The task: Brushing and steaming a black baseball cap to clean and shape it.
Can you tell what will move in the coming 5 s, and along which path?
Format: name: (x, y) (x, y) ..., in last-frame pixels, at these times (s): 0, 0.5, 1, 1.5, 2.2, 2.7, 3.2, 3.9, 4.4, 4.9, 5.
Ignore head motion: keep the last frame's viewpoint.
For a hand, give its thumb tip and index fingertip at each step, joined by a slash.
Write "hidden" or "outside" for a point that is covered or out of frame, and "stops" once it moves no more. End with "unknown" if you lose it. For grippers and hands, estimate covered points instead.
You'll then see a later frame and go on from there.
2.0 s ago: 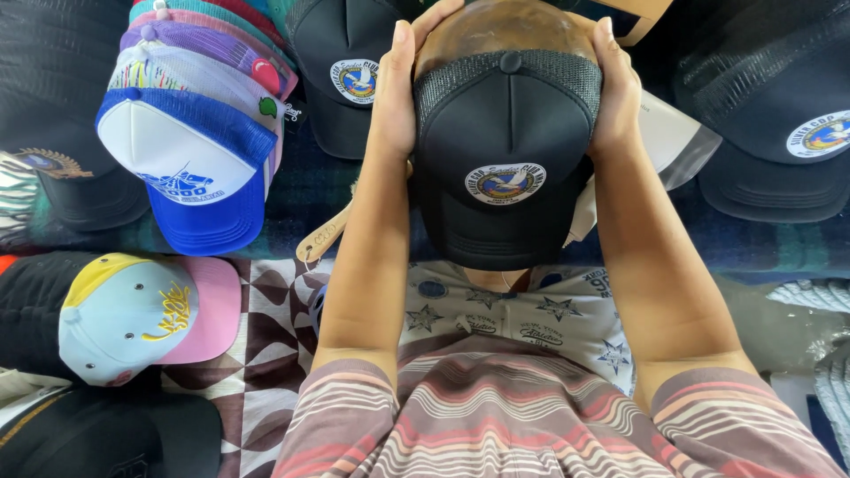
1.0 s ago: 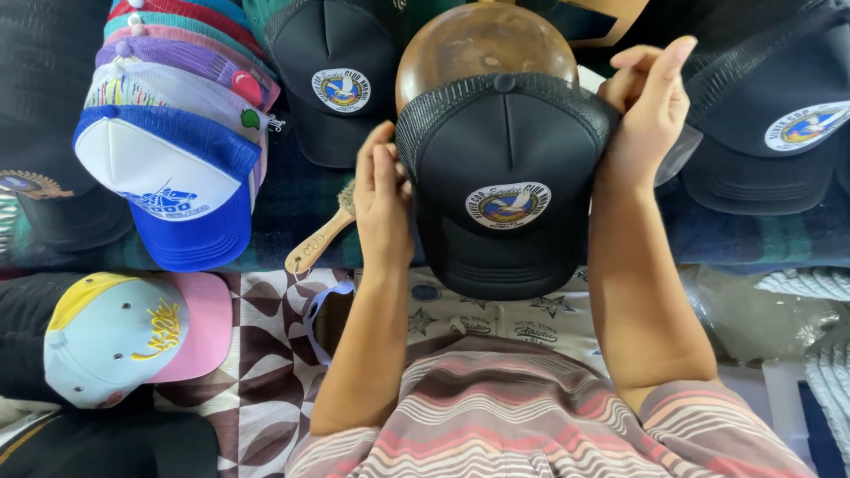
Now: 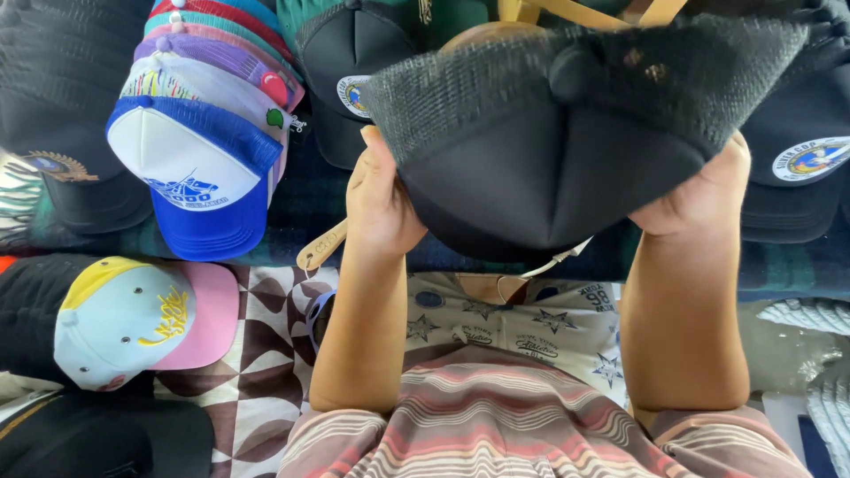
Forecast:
black mesh cap with round eagle logo: (564, 139) (563, 187) (600, 226) (586, 185) (552, 122) (554, 133) (555, 128) (521, 148) (541, 153) (647, 176) (690, 192)
left hand: (367, 130)/(425, 107) (405, 163)/(433, 169) (421, 144)/(460, 188) (454, 136)/(497, 141) (393, 108)/(454, 80) (390, 126)/(415, 85) (400, 120)/(442, 89) (426, 133)/(457, 105) (418, 129)/(466, 113) (515, 141)/(552, 132) (554, 159)/(581, 153)
right hand: (634, 124)/(655, 150) (684, 95)/(637, 81) (677, 113)/(621, 102) (686, 98)/(629, 84) (684, 91)/(646, 70) (665, 130)/(661, 156) (668, 122)/(656, 152) (632, 138)/(603, 130) (628, 137)/(595, 131) (724, 178)/(706, 155) (768, 193)/(754, 166)

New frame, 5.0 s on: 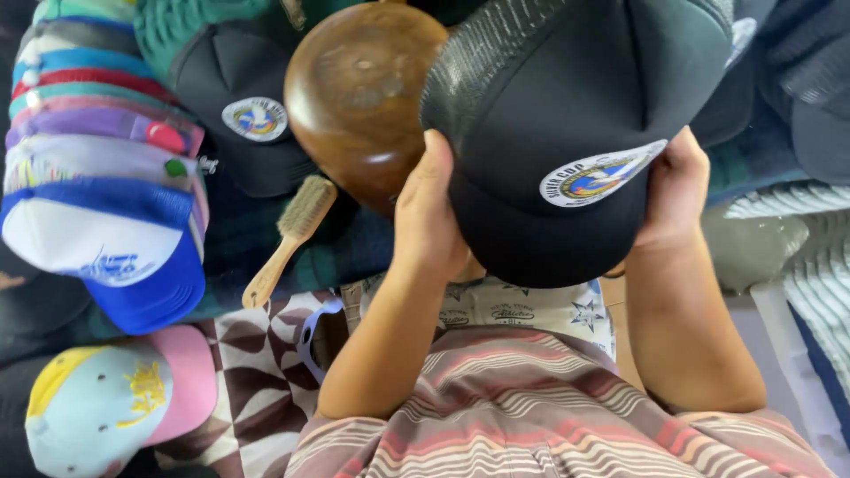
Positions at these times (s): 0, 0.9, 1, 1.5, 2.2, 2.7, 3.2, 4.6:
black mesh cap with round eagle logo: (571, 135) (707, 87) (699, 85) (698, 74) (683, 64) (688, 61) (663, 70) (663, 70)
left hand: (434, 140)/(469, 122) (664, 137)/(620, 102) (661, 141)/(607, 98) (665, 140)/(610, 82) (666, 121)/(609, 71) (658, 159)/(630, 100) (640, 194)/(630, 138) (214, 169)/(187, 154)
right hand: (649, 112)/(631, 88) (809, 74)/(807, 55) (798, 73)/(790, 52) (807, 29)/(788, 6) (789, 5)/(762, 4) (739, 74)/(781, 35) (779, 93)/(761, 85) (305, 250)/(275, 260)

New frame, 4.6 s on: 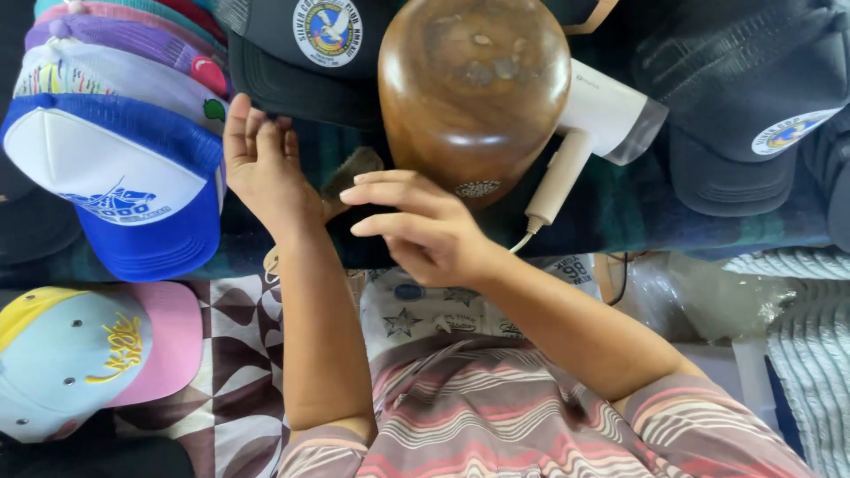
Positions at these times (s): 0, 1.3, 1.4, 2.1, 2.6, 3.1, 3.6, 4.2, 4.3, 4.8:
black mesh cap with round eagle logo: (308, 46) (475, 117) (469, 108) (475, 141) (475, 123) (478, 126) (492, 122) (491, 129) (490, 126) (484, 133)
left hand: (268, 118)/(241, 95) (344, 107)/(323, 70) (346, 103)/(333, 70) (424, 246)/(401, 194) (407, 189)/(378, 150) (335, 133)/(285, 86) (420, 116)/(396, 57) (468, 23)/outside (478, 25)/(508, 0) (401, 11)/outside
right hand: (386, 221)/(354, 226) (644, 60)/(652, 54) (591, 10)/(606, 17) outside (561, 46)/(530, 5) outside (573, 52)/outside outside outside (542, 14)/(532, 5)

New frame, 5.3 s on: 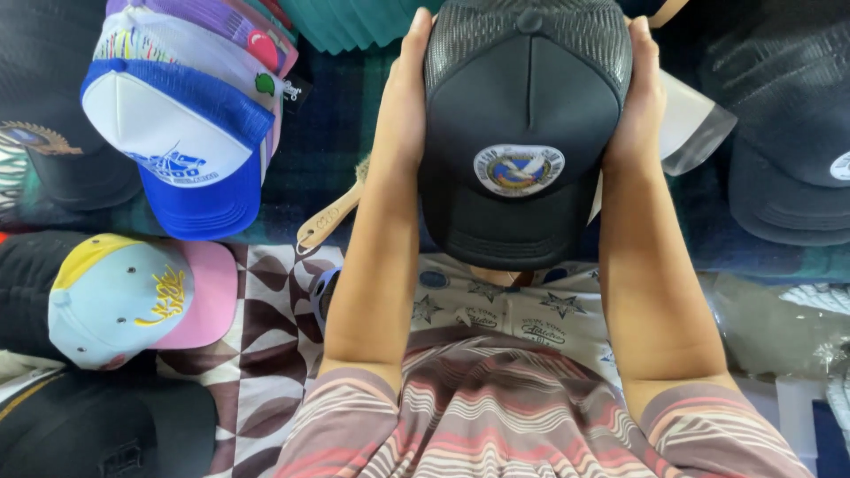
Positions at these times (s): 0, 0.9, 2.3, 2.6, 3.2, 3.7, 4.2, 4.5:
left hand: (422, 14)/(470, 19) (419, 37)/(436, 3) (420, 153)/(449, 169) (424, 161)/(448, 197) (426, 159)/(458, 164) (428, 160)/(437, 186) (426, 180)/(417, 139) (430, 179)/(418, 141)
right hand: (641, 26)/(605, 22) (640, 40)/outside (595, 183)/(585, 169) (612, 171)/(596, 182) (603, 172)/(583, 177) (601, 173)/(589, 194) (594, 201)/(610, 151) (600, 201)/(611, 146)

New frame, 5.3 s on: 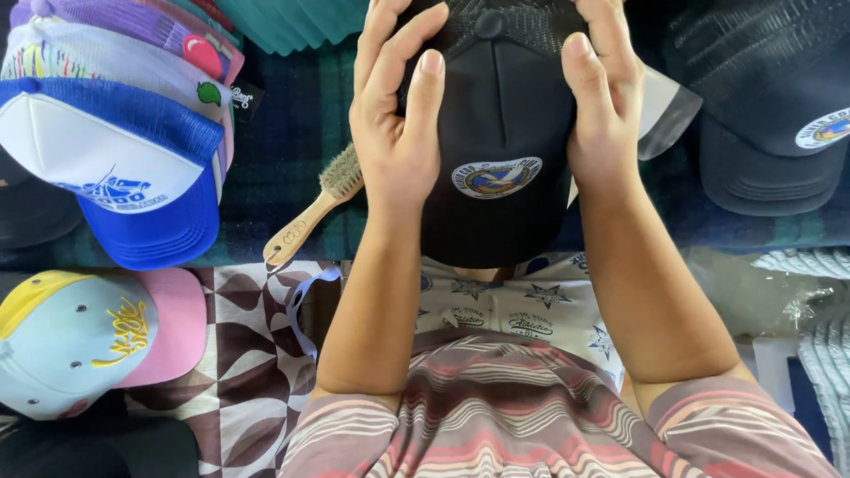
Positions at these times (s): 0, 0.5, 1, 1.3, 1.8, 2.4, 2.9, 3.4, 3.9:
black mesh cap with round eagle logo: (497, 133) (500, 134) (498, 135) (500, 134) (500, 132) (496, 133) (496, 140) (487, 115) (487, 115)
left hand: (429, 52)/(443, 13) (420, 63)/(435, 18) (418, 64)/(437, 23) (417, 67)/(435, 21) (408, 86)/(410, 21) (399, 189)/(377, 149) (401, 184)/(386, 140) (428, 234)/(438, 210) (805, 232)/(825, 212)
right hand: (580, 35)/outside (591, 52)/outside (594, 56)/(572, 2) (601, 63)/(579, 2) (612, 106)/(597, 27) (568, 184)/(585, 135) (569, 179)/(583, 132) (602, 212)/(603, 165) outside

